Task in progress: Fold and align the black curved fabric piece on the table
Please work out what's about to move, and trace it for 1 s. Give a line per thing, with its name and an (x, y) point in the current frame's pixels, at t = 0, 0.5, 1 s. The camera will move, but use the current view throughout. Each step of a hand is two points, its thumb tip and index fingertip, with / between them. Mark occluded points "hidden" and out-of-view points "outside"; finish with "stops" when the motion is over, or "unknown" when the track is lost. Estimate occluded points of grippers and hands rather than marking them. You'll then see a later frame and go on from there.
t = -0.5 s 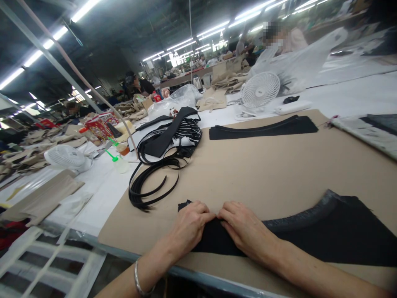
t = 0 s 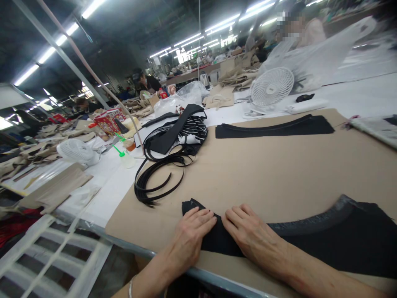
left hand: (201, 228)/(218, 220) (198, 218)/(210, 210) (221, 224)/(228, 214)
right hand: (231, 227)/(225, 228) (231, 227)/(226, 230) (240, 231)/(234, 218)

